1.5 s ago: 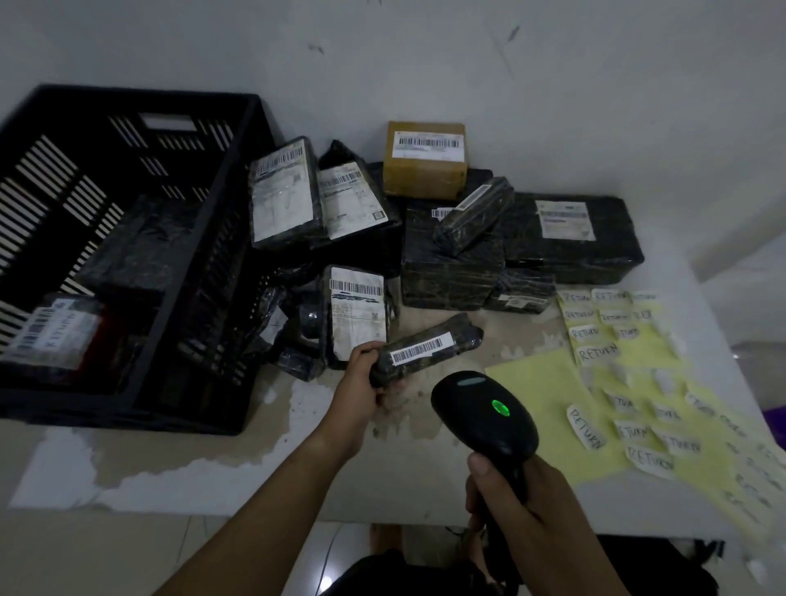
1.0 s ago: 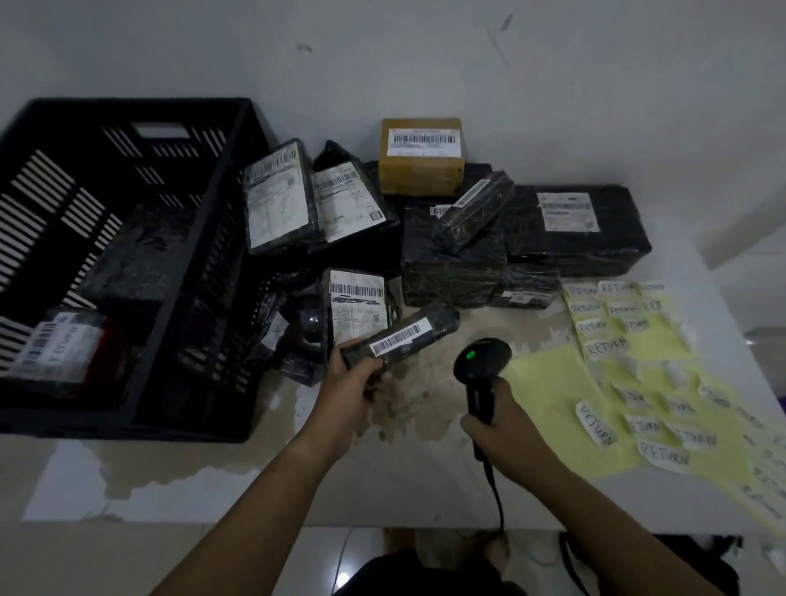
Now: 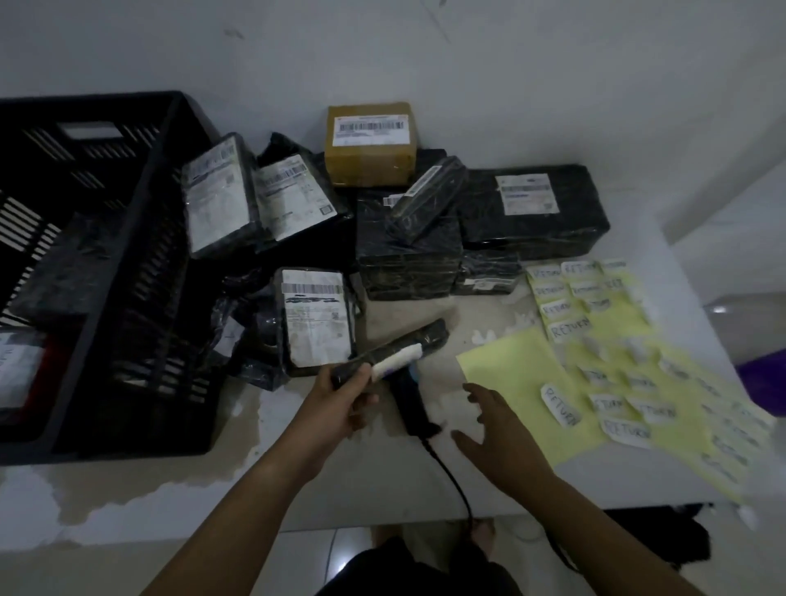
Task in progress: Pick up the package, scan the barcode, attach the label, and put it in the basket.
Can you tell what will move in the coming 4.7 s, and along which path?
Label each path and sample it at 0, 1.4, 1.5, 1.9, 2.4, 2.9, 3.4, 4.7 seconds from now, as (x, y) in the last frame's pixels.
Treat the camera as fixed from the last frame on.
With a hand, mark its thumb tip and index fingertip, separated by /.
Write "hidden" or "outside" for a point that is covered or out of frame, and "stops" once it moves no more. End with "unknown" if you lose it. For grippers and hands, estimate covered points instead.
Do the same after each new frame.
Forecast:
slim black wrapped package: (393, 354) (495, 342) (504, 345) (528, 366) (530, 355) (531, 347) (531, 351) (542, 343)
white handwritten RETURN label: (560, 406) (579, 360) (570, 361) (547, 366) (538, 355) (538, 347) (541, 351) (552, 336)
left hand: (366, 360)/(363, 360) (461, 354)/(457, 340) (463, 349)/(469, 339) (491, 337)/(494, 351) (506, 351)/(490, 342) (496, 351)/(477, 339) (499, 333)/(479, 344) (512, 354)/(521, 319)
right hand: (450, 430)/(465, 384) (586, 354)/(578, 357) (576, 348)/(561, 347) (549, 349)/(540, 346) (560, 337)/(562, 307) (554, 346)/(574, 304) (570, 325)/(569, 326) (569, 335)/(560, 318)

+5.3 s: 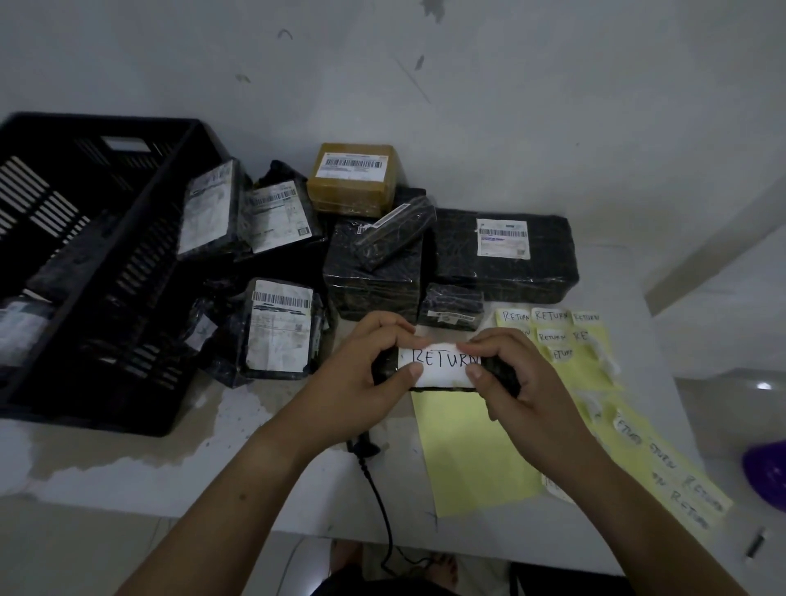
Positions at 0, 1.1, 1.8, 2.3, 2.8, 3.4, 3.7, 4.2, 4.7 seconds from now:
slim black wrapped package: (442, 367) (199, 269) (126, 340) (154, 350) (121, 344) (110, 343) stops
white handwritten RETURN label: (441, 364) (131, 262) (65, 336) (102, 344) (53, 336) (68, 334) stops
left hand: (416, 365)/(427, 346) outside outside outside outside (127, 337)/(148, 310) (256, 363)/(274, 344) (349, 261)/(340, 235) (346, 263)/(349, 243)
right hand: (471, 363)/(455, 351) (158, 282)/(146, 260) (81, 331)/(113, 318) (128, 331)/(133, 319) (59, 318)/(66, 310) (242, 406)/(233, 364) (330, 433)/(340, 393) (408, 220)/(436, 185) (412, 236)/(410, 216)

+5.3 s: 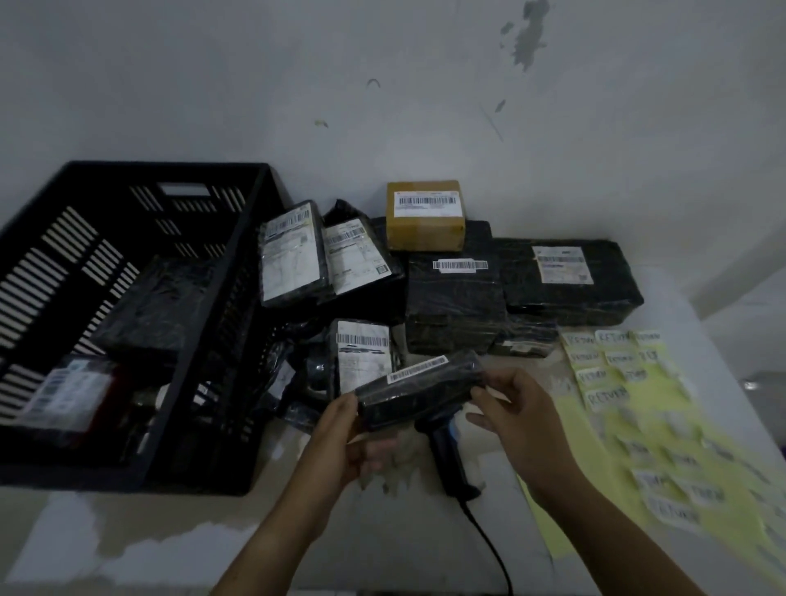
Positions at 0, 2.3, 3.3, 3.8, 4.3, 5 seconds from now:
black barcode scanner: (447, 450) (718, 557) (632, 492) (494, 450) (496, 474) (491, 442)
slim black wrapped package: (419, 388) (497, 408) (481, 395) (490, 414) (524, 433) (587, 432)
left hand: (354, 396)/(373, 390) (442, 419)/(453, 414) (434, 408)/(439, 398) (437, 422)/(447, 414) (469, 428)/(477, 432) (554, 441)/(542, 427)
right hand: (476, 388)/(476, 381) outside/(631, 553) (612, 511)/(594, 478) (484, 475)/(492, 431) (481, 493)/(492, 441) (689, 430)/(682, 417)

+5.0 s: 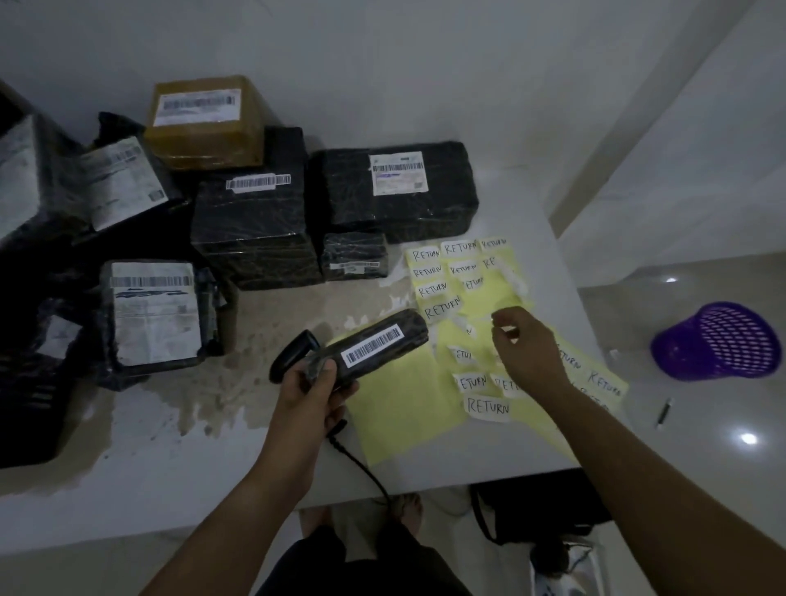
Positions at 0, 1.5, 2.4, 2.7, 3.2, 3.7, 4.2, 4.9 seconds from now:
slim black wrapped package: (370, 348) (392, 352) (380, 367) (387, 364) (382, 359) (387, 357) (384, 355) (372, 352)
white handwritten RETURN label: (462, 354) (402, 355) (389, 369) (396, 361) (391, 359) (394, 354) (399, 352) (382, 350)
left hand: (329, 362)/(329, 349) (355, 328)/(359, 337) (389, 351)/(346, 343) (377, 362)/(355, 344) (373, 343)/(354, 342) (391, 352)/(353, 341) (365, 337)/(348, 338) (335, 337)/(338, 336)
right hand: (495, 331)/(493, 319) (410, 347)/(426, 355) (398, 358)/(420, 347) (420, 343)/(440, 317) (409, 338)/(430, 319) (406, 338)/(432, 318) (426, 327)/(432, 319) (418, 321)/(421, 314)

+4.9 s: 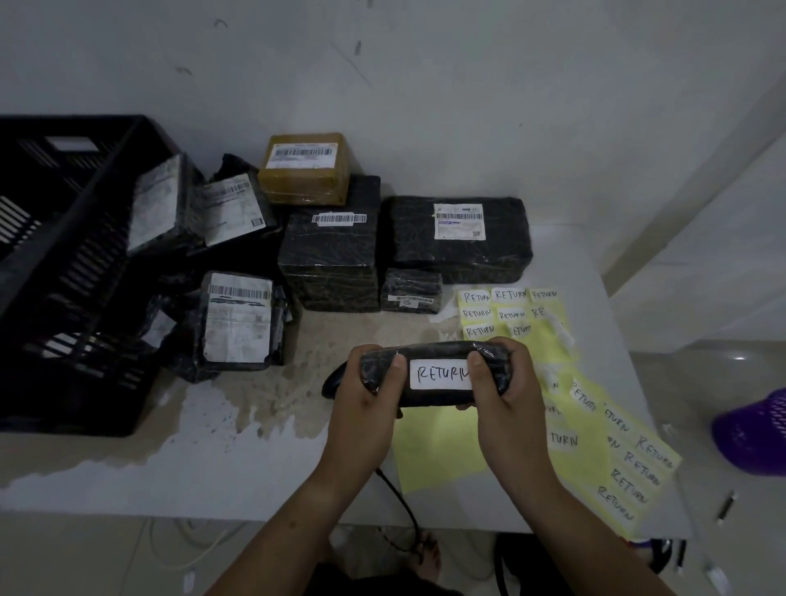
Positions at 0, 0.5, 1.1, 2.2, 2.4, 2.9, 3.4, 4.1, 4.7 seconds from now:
slim black wrapped package: (435, 372) (216, 325) outside outside outside outside outside hidden hidden
small black wrapped package with barcode: (156, 328) (156, 328) (156, 328) (156, 328) (156, 328) (156, 328) (158, 329) (168, 322) (316, 407)
white handwritten RETURN label: (440, 374) (250, 327) outside hidden hidden hidden hidden hidden hidden
left hand: (398, 357)/(400, 357) (160, 305)/(204, 316) outside outside outside outside/(4, 306) (5, 372)/outside (7, 375)/(1, 319) (269, 413)/(280, 395)
right hand: (474, 353)/(477, 347) (305, 306)/(300, 285) outside (55, 326)/(72, 328) outside (151, 321)/(131, 300) (166, 319)/(142, 296) (196, 330)/(173, 299) (344, 440)/(336, 404)

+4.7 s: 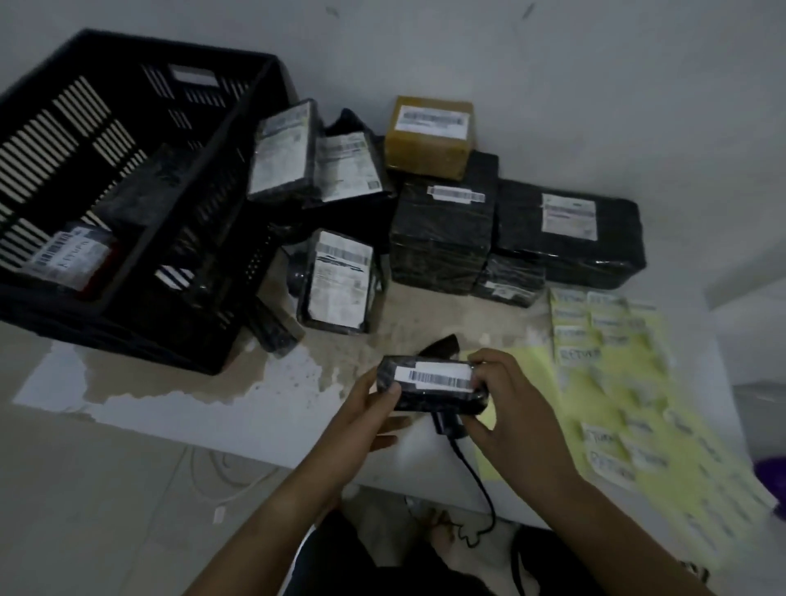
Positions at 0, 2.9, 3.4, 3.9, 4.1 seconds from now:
black barcode scanner: (445, 412) hidden hidden (537, 400) (489, 373)
small black wrapped package with barcode: (432, 383) hidden (441, 306) (433, 304) (409, 300)

